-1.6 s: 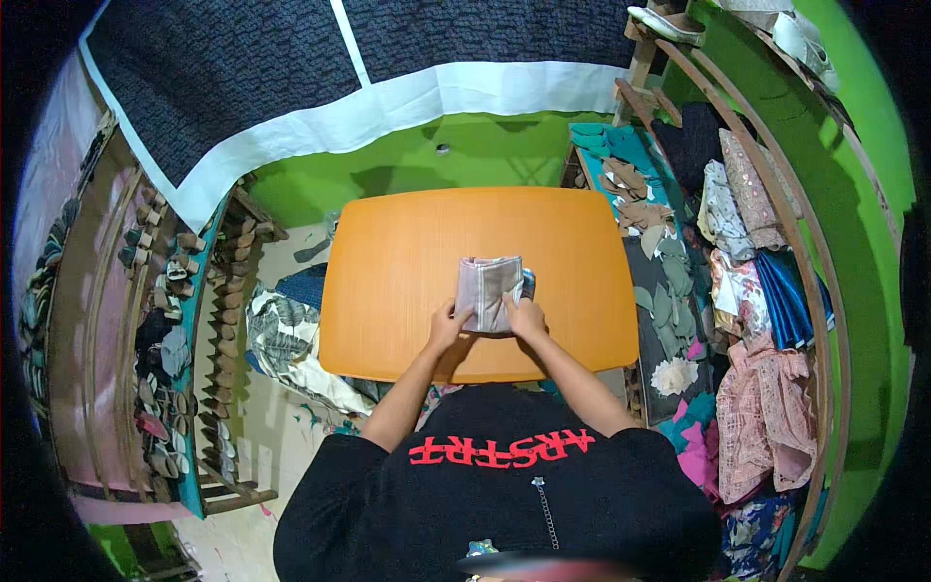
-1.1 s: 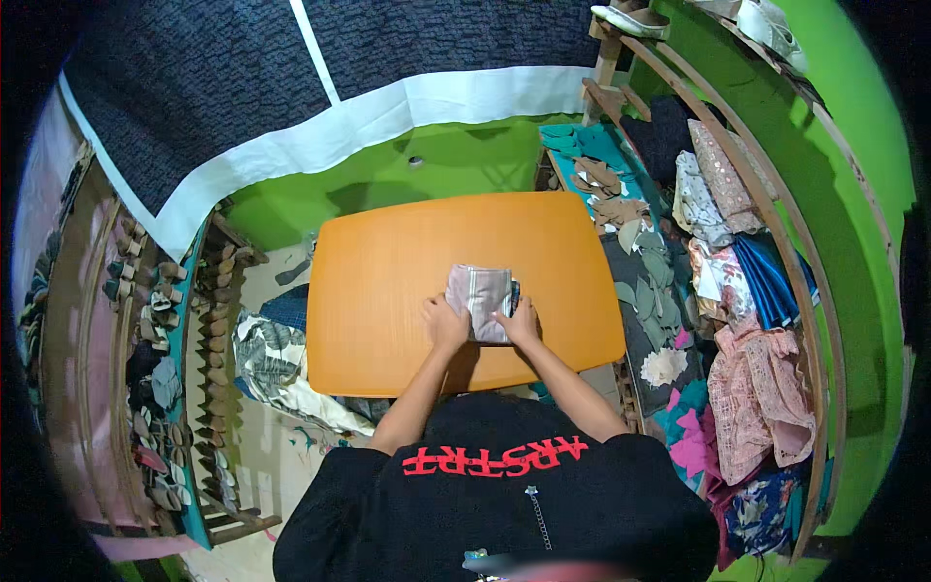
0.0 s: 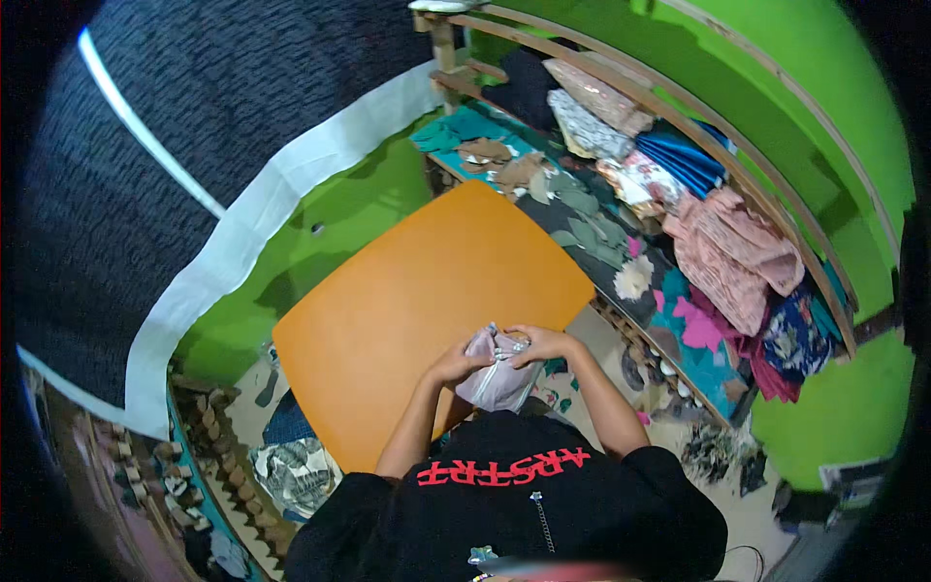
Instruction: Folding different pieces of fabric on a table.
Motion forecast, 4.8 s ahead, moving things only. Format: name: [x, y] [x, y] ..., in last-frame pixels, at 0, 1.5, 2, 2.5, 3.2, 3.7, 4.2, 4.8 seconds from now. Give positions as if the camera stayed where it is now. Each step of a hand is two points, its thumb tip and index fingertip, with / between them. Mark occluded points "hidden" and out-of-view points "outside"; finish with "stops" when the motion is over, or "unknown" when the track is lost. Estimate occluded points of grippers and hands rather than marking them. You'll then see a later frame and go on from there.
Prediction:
folded pale lilac fabric: [498, 371] [698, 153] [695, 141] [698, 134] [698, 134] hidden hidden hidden
left hand: [495, 361]/[491, 338] [668, 216]/[667, 193] [670, 213]/[676, 188] [641, 216]/[644, 190] [474, 336]/[465, 328] [357, 466]/[354, 465] [381, 501]/[383, 502] [338, 504]/[343, 497]
right hand: [511, 363]/[507, 329] [686, 163]/[690, 162] [676, 150]/[678, 151] [673, 158]/[665, 156] [494, 351]/[493, 348] [381, 473]/[374, 467] [327, 470]/[320, 465] [332, 449]/[326, 430]

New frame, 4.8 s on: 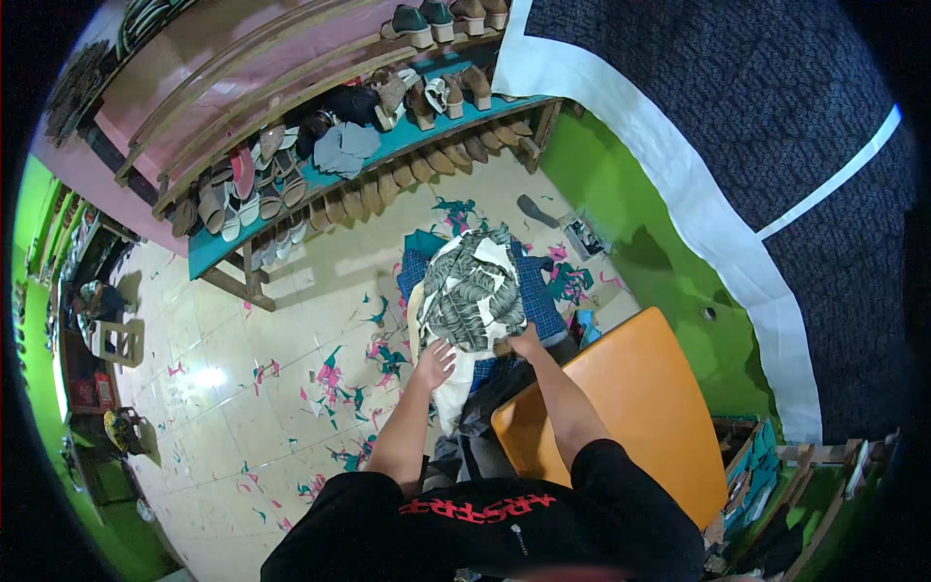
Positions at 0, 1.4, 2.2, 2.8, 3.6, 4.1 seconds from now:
large leaf-print fabric with cream backing: [471, 298] [534, 362] [605, 479] [629, 504] [632, 522] [626, 498]
narrow cream and leaf-print fabric strip: hidden [368, 304] [616, 362] [600, 394] [682, 502] [683, 561]
left hand: [440, 340]/[445, 338] [437, 275]/[465, 267] [579, 452]/[565, 432] [605, 517]/[613, 504] [607, 516]/[604, 500] [606, 500]/[603, 485]
right hand: [506, 338]/[525, 327] [635, 425]/[628, 390] [586, 521]/[601, 521] [608, 479]/[642, 454] [659, 550]/[662, 547] [641, 575]/outside

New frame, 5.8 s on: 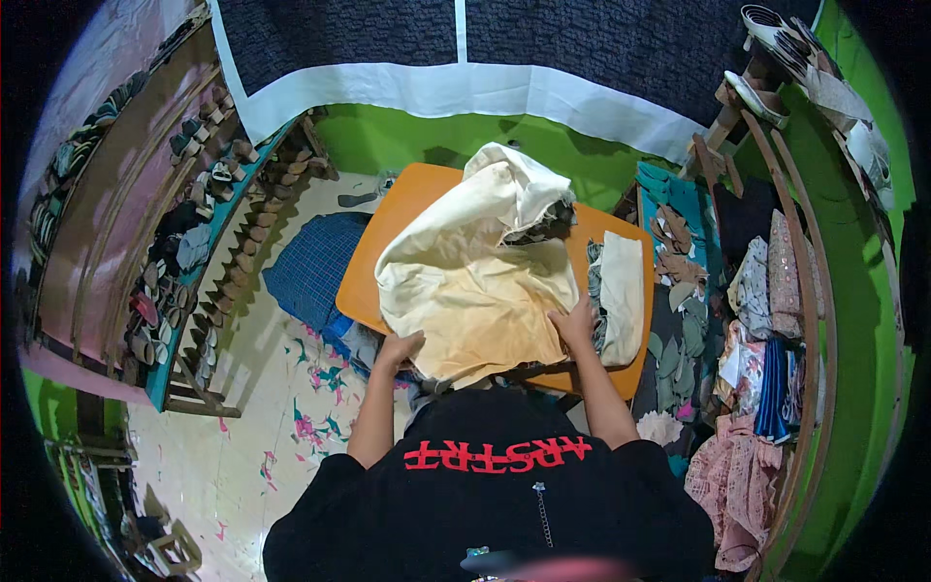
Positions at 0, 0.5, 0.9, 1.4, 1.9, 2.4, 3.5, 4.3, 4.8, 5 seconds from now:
large leaf-print fabric with cream backing: [477, 276] [478, 279] [491, 299] [470, 309] [474, 305] [489, 279] [488, 266] [510, 215] [507, 265] [503, 263]
left hand: [421, 335]/[416, 333] [413, 322]/[409, 313] [409, 313]/[414, 310] [361, 322]/[377, 319] [375, 290]/[399, 289] [394, 270]/[417, 268] [384, 218]/[404, 217] [420, 167]/[433, 164] [439, 214]/[435, 207] [434, 244]/[431, 249]
right hand: [553, 315]/[585, 294] [560, 359]/[562, 358] [542, 407]/[550, 412] [501, 435]/[511, 437] [533, 379]/[557, 374] [520, 268]/[541, 263] [565, 234]/[583, 231] [616, 188]/[614, 178] [585, 251]/[593, 255] [573, 287]/[584, 286]

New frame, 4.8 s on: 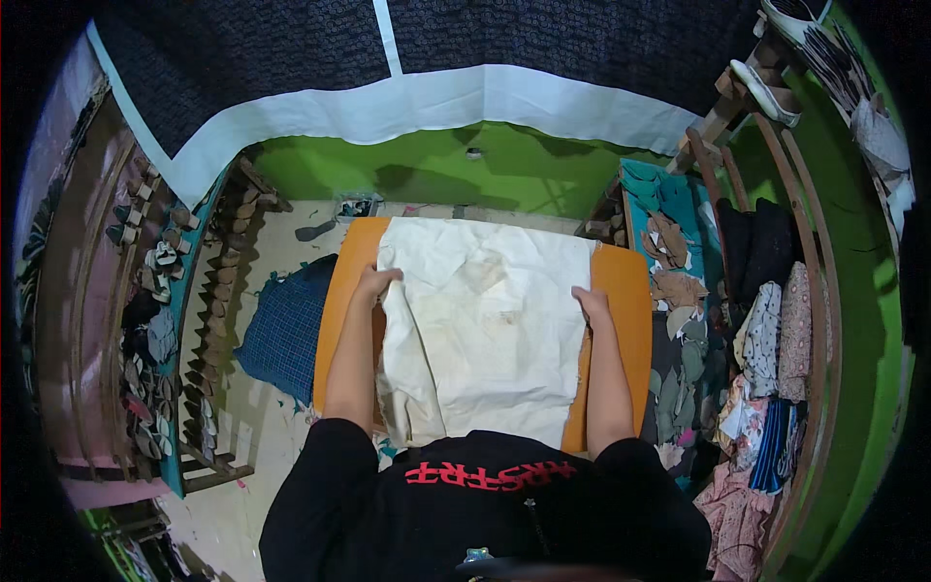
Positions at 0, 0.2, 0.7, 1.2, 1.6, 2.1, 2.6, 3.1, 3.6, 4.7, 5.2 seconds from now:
large leaf-print fabric with cream backing: [486, 323] [481, 327] [476, 344] [477, 359] [462, 375] [468, 369] [468, 382] [475, 402] [445, 451] [442, 501] [438, 535]
left hand: [398, 278]/[393, 266] [399, 323]/[397, 325] [379, 370]/[380, 358] [397, 409]/[391, 409] [362, 414]/[357, 405] [362, 431]/[356, 417] [385, 458]/[383, 447] [403, 479]/[413, 477] [410, 518]/[422, 515] [432, 568]/[440, 556] outside
right hand: [572, 290]/[581, 289] [562, 340]/[574, 330] [564, 388]/[569, 379] [557, 426]/[578, 424] [559, 431]/[577, 428] [554, 438]/[562, 434] [535, 459]/[540, 453] [537, 464]/[523, 453] [549, 496]/[514, 488] [483, 571]/[472, 564] [478, 575]/[484, 563]

